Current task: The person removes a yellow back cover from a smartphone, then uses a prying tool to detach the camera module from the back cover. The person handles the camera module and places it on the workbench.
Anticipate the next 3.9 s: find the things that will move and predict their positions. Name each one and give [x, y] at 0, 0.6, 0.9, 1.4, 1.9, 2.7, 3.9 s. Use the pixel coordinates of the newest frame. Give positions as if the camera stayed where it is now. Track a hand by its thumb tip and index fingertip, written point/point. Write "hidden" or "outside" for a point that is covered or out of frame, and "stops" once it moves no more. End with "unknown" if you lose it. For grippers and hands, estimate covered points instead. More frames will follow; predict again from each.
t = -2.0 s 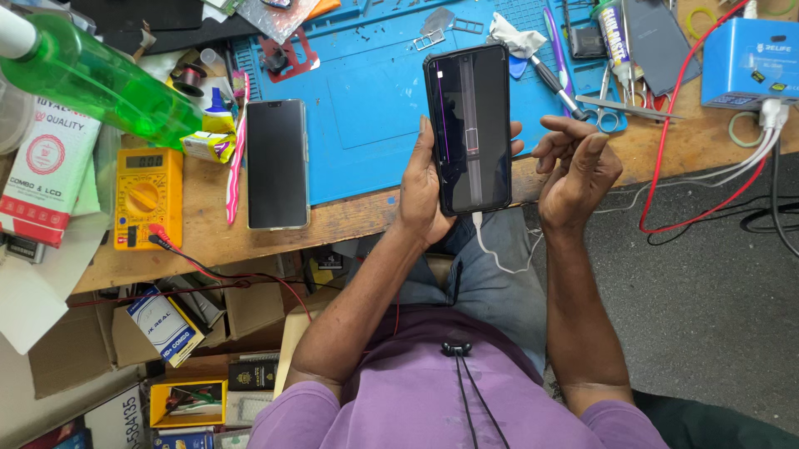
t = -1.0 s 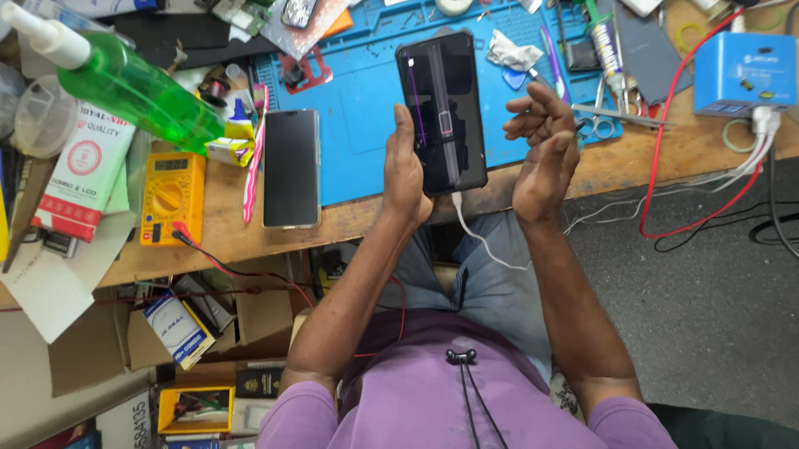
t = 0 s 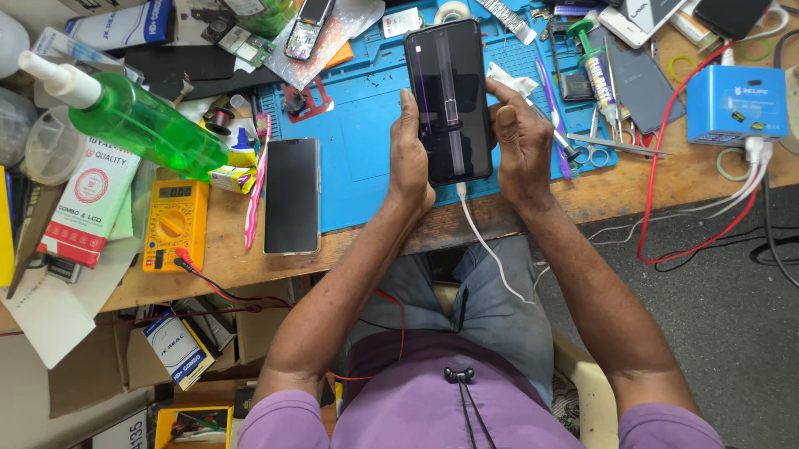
yellow smartphone: [449, 102] [449, 110] [443, 125] [441, 129] [438, 129] [452, 130] [449, 122]
black-rimmed clear phone case: [449, 102] [449, 110] [443, 125] [441, 129] [438, 129] [452, 130] [449, 122]
left hand: [404, 94]/[446, 93] [405, 104]/[442, 99] [398, 118]/[438, 114] [401, 123]/[443, 120] [395, 124]/[437, 113] [406, 137]/[415, 123] [402, 117]/[437, 105]
right hand: [504, 109]/[481, 82] [507, 115]/[482, 92] [510, 123]/[477, 108] [495, 123]/[480, 102] [478, 149]/[477, 118] [520, 138]/[499, 116] [517, 132]/[496, 112]

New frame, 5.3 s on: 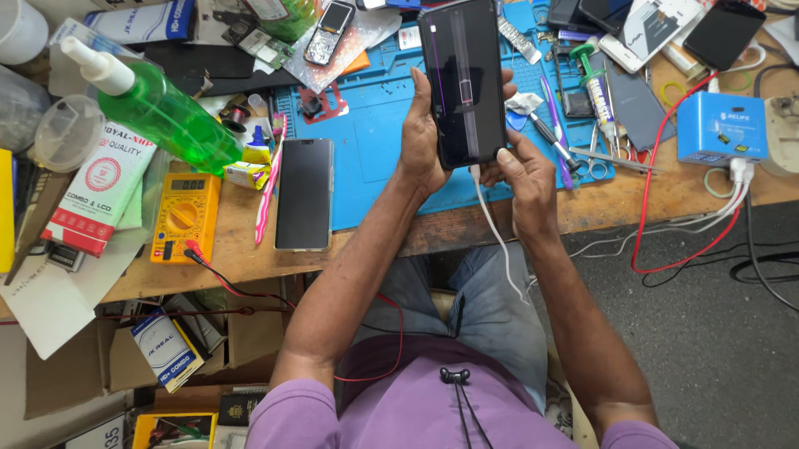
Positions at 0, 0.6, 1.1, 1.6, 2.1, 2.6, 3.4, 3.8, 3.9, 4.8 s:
yellow smartphone: [463, 84] [457, 82] [419, 73] [503, 104] [504, 116] [487, 148] [485, 146] [469, 163] [468, 157] [545, 180]
black-rimmed clear phone case: [463, 84] [459, 83] [428, 74] [496, 105] [499, 116] [484, 145] [486, 102] [480, 107] [481, 97] [412, 87]
white charging cable: [502, 243] [503, 268] [541, 273] hidden hidden hidden hidden hidden hidden hidden
left hand: [409, 72]/[492, 64] [401, 74]/[496, 69] [371, 70]/[442, 47] [459, 90]/[495, 93] [474, 94]/[500, 82] [484, 89]/[494, 86] [465, 115]/[494, 78] [449, 110]/[515, 95] [445, 89]/[516, 79] [342, 77]/[333, 61]
right hand: [503, 149]/[492, 127] [476, 167]/[460, 177] [536, 217]/[529, 210] [533, 129]/[534, 112] [549, 109]/[549, 91] [533, 96]/[537, 69] [515, 132]/[516, 104] [486, 137]/[500, 112] [502, 128]/[514, 104] [604, 140]/[594, 135]

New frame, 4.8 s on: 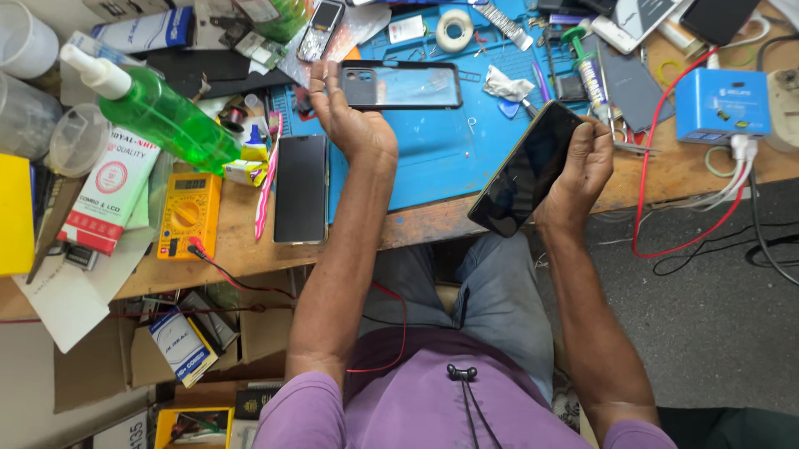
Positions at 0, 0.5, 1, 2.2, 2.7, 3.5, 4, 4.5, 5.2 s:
yellow smartphone: [527, 170] [501, 171] [482, 170] [479, 153] stops
black-rimmed clear phone case: [399, 85] [399, 103] [408, 168] [404, 156] stops
small metal frame piece: hidden hidden [427, 88] [387, 75] hidden hidden hidden hidden hidden
left hand: [330, 77]/[320, 62] [341, 105]/[323, 74] [400, 192]/[370, 150] [436, 187]/[429, 154] [425, 179]/[417, 144] [427, 179]/[421, 150] [422, 181]/[418, 152] [382, 159]/[378, 142] [380, 158]/[375, 142]
right hand: [586, 128]/[577, 124] [565, 119]/[558, 115] [483, 116]/[495, 107] [395, 80]/[383, 74] [382, 101]/[366, 70] [380, 100]/[371, 68] [429, 48]/[420, 45] [417, 84]/[421, 79] [390, 82]/[404, 75]

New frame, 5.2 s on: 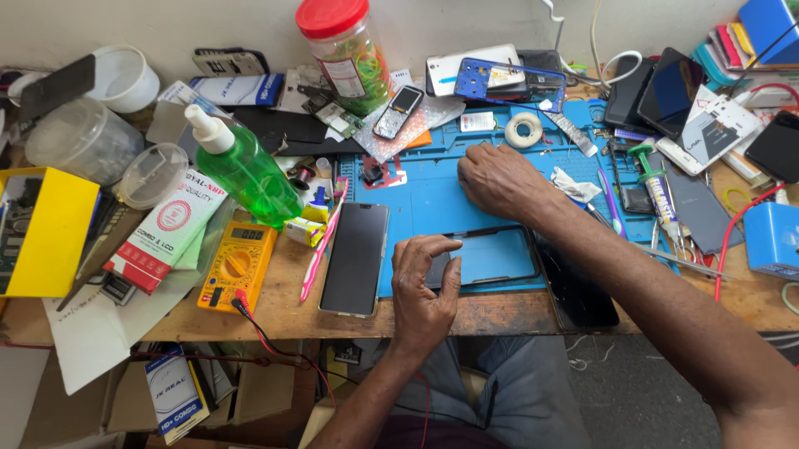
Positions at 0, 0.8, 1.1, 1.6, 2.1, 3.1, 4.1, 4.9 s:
yellow smartphone: [574, 281] [574, 281] [574, 281] [574, 281] [574, 281] [574, 281] [595, 283] [531, 266]
black-rimmed clear phone case: [481, 258] [481, 258] [481, 258] [481, 258] [481, 258] [458, 213] stops
small grey plastic film: [506, 171] [506, 171] [506, 171] [503, 168] [486, 157] [495, 161] stops
left hand: [458, 261]/[457, 247] [461, 264]/[462, 249] [458, 262]/[459, 247] [459, 263]/[459, 248] [460, 265]/[459, 249] [405, 254]/[389, 227] [585, 272]/[551, 214] [506, 265]/[528, 251]
right hand: [463, 182]/[476, 178] [469, 143]/[476, 141] [496, 149]/[494, 144] [510, 174]/[507, 170] [489, 159]/[489, 157] [471, 240]/[462, 175] [589, 312]/[589, 275] [594, 226]/[592, 216]

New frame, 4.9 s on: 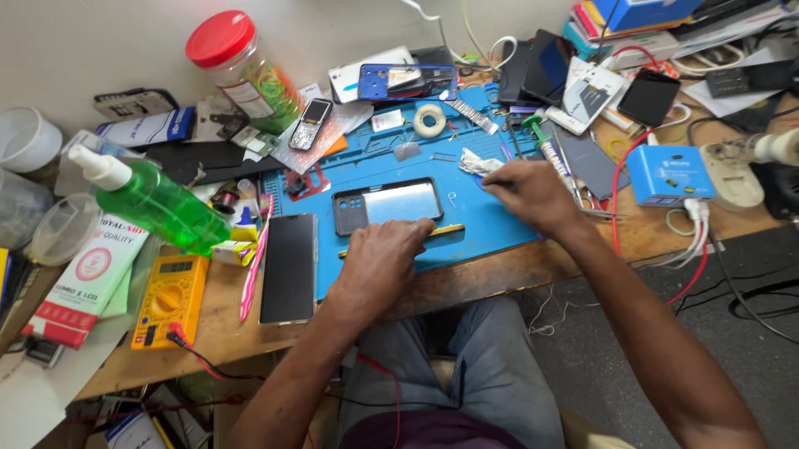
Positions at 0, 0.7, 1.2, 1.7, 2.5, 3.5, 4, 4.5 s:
yellow smartphone: [418, 237] [408, 232] [404, 232] [397, 233] [393, 234] [390, 232] [395, 229] [421, 216]
SIM ejector pin: [452, 200] hidden hidden [449, 181] [430, 213] [424, 212] hidden hidden
left hand: [412, 243]/[428, 226] [415, 237]/[416, 217] [415, 235]/[417, 208] [413, 235]/[414, 208] [415, 234]/[415, 208] [414, 232]/[414, 205] [411, 226]/[412, 203] [407, 196]/[409, 183]
right hand: [490, 191]/[487, 182] [455, 198]/[461, 199] [456, 192]/[460, 195] [459, 193]/[452, 183] [441, 215]/[433, 205] [437, 218]/[430, 212] [469, 190]/[465, 181] [441, 210]/[437, 178]

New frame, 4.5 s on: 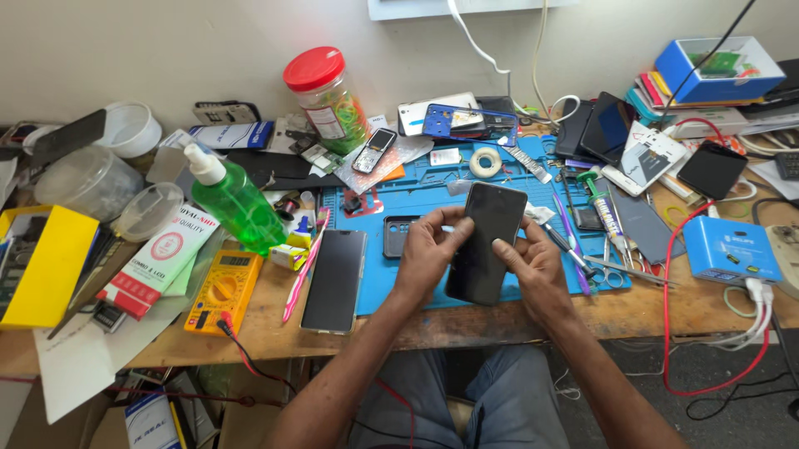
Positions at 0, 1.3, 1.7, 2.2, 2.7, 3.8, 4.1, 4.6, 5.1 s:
yellow smartphone: [486, 243] [496, 256] [503, 251] [506, 234] [498, 243] [479, 229] [431, 208] [389, 210] [379, 215]
crumpled white tissue: [539, 213] [539, 213] [539, 213] [539, 213] [539, 213] [539, 213] [539, 213] [539, 213] [542, 168]
SIM card tray: hidden [450, 220] [445, 213] hidden hidden hidden hidden [436, 235] [436, 235]
left hand: [470, 224]/[472, 213] [454, 215]/[460, 213] [435, 211]/[445, 210] [495, 250]/[493, 231] [470, 243]/[483, 239] [464, 226]/[480, 211] [419, 215]/[418, 196] [379, 215]/[374, 202] [366, 216]/[372, 207]
right hand: [498, 244]/[498, 214] [505, 243]/[499, 217] [517, 239]/[510, 213] [524, 234]/[529, 210] [517, 251]/[515, 241] [560, 195]/[561, 167] [578, 256]/[578, 241] [554, 254]/[563, 245] [551, 183]/[549, 174]

